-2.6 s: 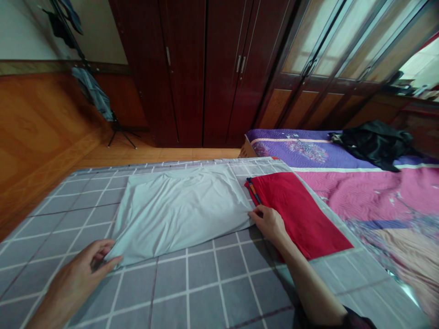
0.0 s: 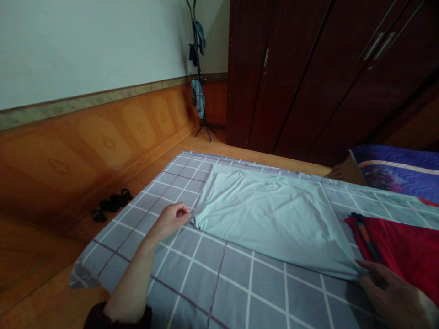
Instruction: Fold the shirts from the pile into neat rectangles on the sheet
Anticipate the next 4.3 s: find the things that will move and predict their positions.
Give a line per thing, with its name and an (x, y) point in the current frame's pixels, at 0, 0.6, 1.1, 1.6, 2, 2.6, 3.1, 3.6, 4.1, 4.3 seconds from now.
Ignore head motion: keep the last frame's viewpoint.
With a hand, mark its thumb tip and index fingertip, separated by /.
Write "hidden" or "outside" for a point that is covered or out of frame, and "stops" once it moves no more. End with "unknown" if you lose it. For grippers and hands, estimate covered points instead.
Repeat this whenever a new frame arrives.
pale blue-grey shirt: (271, 215) (273, 216) (271, 216) (266, 215) (263, 213) (260, 236) (256, 257) (254, 254) stops
left hand: (190, 215)/(189, 219) (195, 222)/(196, 224) (185, 216)/(182, 218) (191, 222)/(189, 220) (194, 227)/(197, 221) (176, 248)/(186, 254) (206, 196)/(209, 194) (213, 193)/(214, 194) (232, 214)/(236, 204) (230, 213)/(234, 200)

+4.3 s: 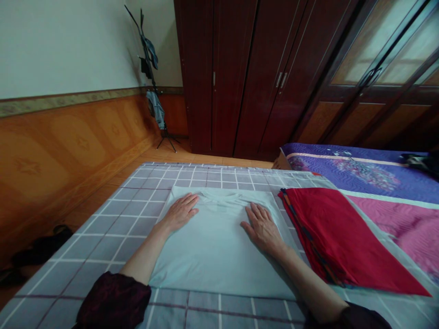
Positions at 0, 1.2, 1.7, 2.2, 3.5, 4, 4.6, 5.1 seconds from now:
pale blue-grey shirt: (219, 239) hidden (211, 239) (189, 233) (188, 234) (195, 229) (221, 261) (222, 253)
left hand: (197, 210)/(199, 199) (202, 285)/(208, 245) (177, 222)/(187, 218) (147, 248)/(154, 233) (128, 281)/(138, 275) (152, 282)/(167, 277) (187, 220)/(190, 213) (196, 209)/(196, 208)

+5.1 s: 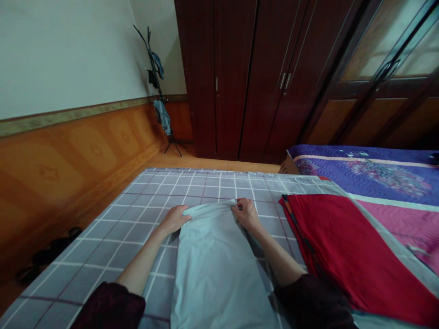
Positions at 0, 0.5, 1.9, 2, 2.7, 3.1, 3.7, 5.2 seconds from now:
pale blue-grey shirt: (216, 263) (224, 249) (226, 246) (226, 246) (226, 246) (226, 246) (226, 246) (228, 235)
left hand: (190, 216)/(191, 214) (206, 192)/(205, 191) (224, 203)/(225, 200) (229, 207)/(232, 200) (233, 224)/(236, 205) (228, 216)/(228, 200) (202, 247)/(207, 232) (188, 289)/(197, 267)
right hand: (235, 206)/(235, 209) (249, 216)/(253, 205) (239, 227)/(242, 211) (239, 227)/(242, 210) (230, 212)/(235, 198) (237, 213)/(240, 199) (235, 222)/(237, 206) (233, 285)/(222, 275)

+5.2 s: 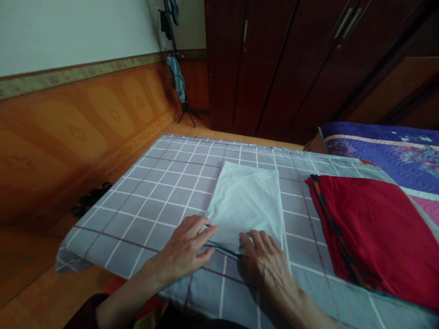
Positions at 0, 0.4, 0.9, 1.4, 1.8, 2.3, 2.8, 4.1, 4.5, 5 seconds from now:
pale blue-grey shirt: (247, 207) (247, 204) (247, 205) (248, 211) (249, 213) (248, 213) (248, 219) (248, 221) (248, 218) (250, 218)
left hand: (210, 245)/(219, 230) (214, 232)/(223, 228) (211, 229)/(221, 231) (208, 246)/(213, 252) (206, 243)/(217, 240) (203, 247)/(216, 243) (204, 252)/(213, 257) (248, 172)/(247, 164) (245, 174)/(240, 172) (254, 177)/(249, 179)
right hand: (251, 249)/(242, 239) (242, 249)/(243, 242) (269, 256)/(254, 236) (297, 274)/(286, 250) (294, 274)/(283, 252) (293, 274)/(281, 254) (304, 283)/(288, 268) (282, 276)/(288, 250) (291, 272)/(293, 273) (290, 266)/(278, 247)

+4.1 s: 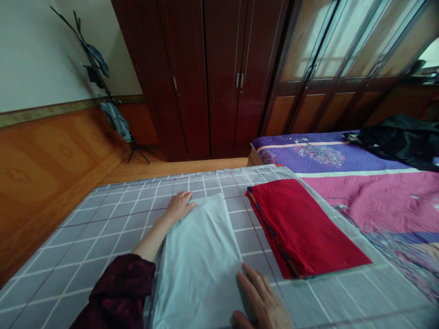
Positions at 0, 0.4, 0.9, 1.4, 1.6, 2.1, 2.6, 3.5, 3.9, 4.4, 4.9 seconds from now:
pale blue-grey shirt: (199, 260) (199, 257) (196, 257) (264, 257) (318, 239) (313, 228) (319, 221) (316, 223) (324, 231) (301, 229) (314, 227)
left hand: (196, 202)/(194, 194) (193, 205)/(189, 205) (199, 208)/(197, 210) (230, 194)/(228, 190) (265, 167)/(259, 165) (276, 192)/(275, 184) (313, 276)/(317, 263) (306, 266)/(306, 267) (326, 238)/(314, 224) unknown
right hand: (240, 310)/(239, 275) (249, 297)/(251, 298) (236, 297)/(229, 277) (338, 316)/(294, 258) (414, 296)/(347, 231) (366, 251)/(345, 234) (370, 238)/(354, 225) (375, 260)/(358, 252) (345, 225)/(341, 224) (302, 186)/(304, 188) (294, 178)/(296, 181)

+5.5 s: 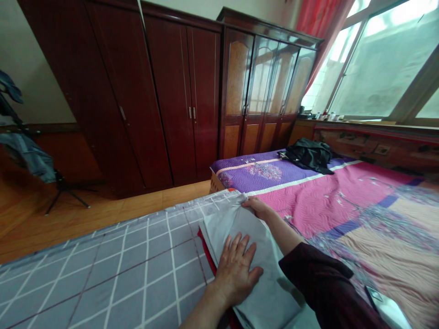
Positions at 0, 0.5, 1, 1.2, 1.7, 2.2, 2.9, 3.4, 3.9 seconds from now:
right hand: (238, 202)/(238, 202) (242, 226)/(240, 215) (243, 231)/(245, 216) (244, 231)/(247, 216) (244, 217)/(247, 210) (243, 233)/(246, 217) (264, 262)/(266, 241) (256, 286)/(255, 257) (282, 282)/(291, 267)

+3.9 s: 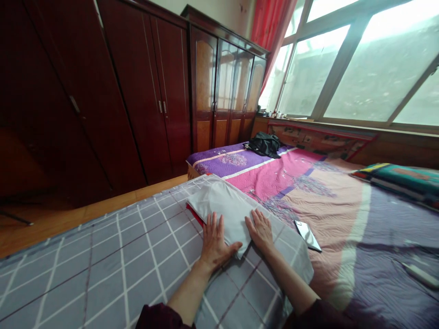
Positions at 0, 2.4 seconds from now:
left hand: (240, 244)/(221, 216) outside

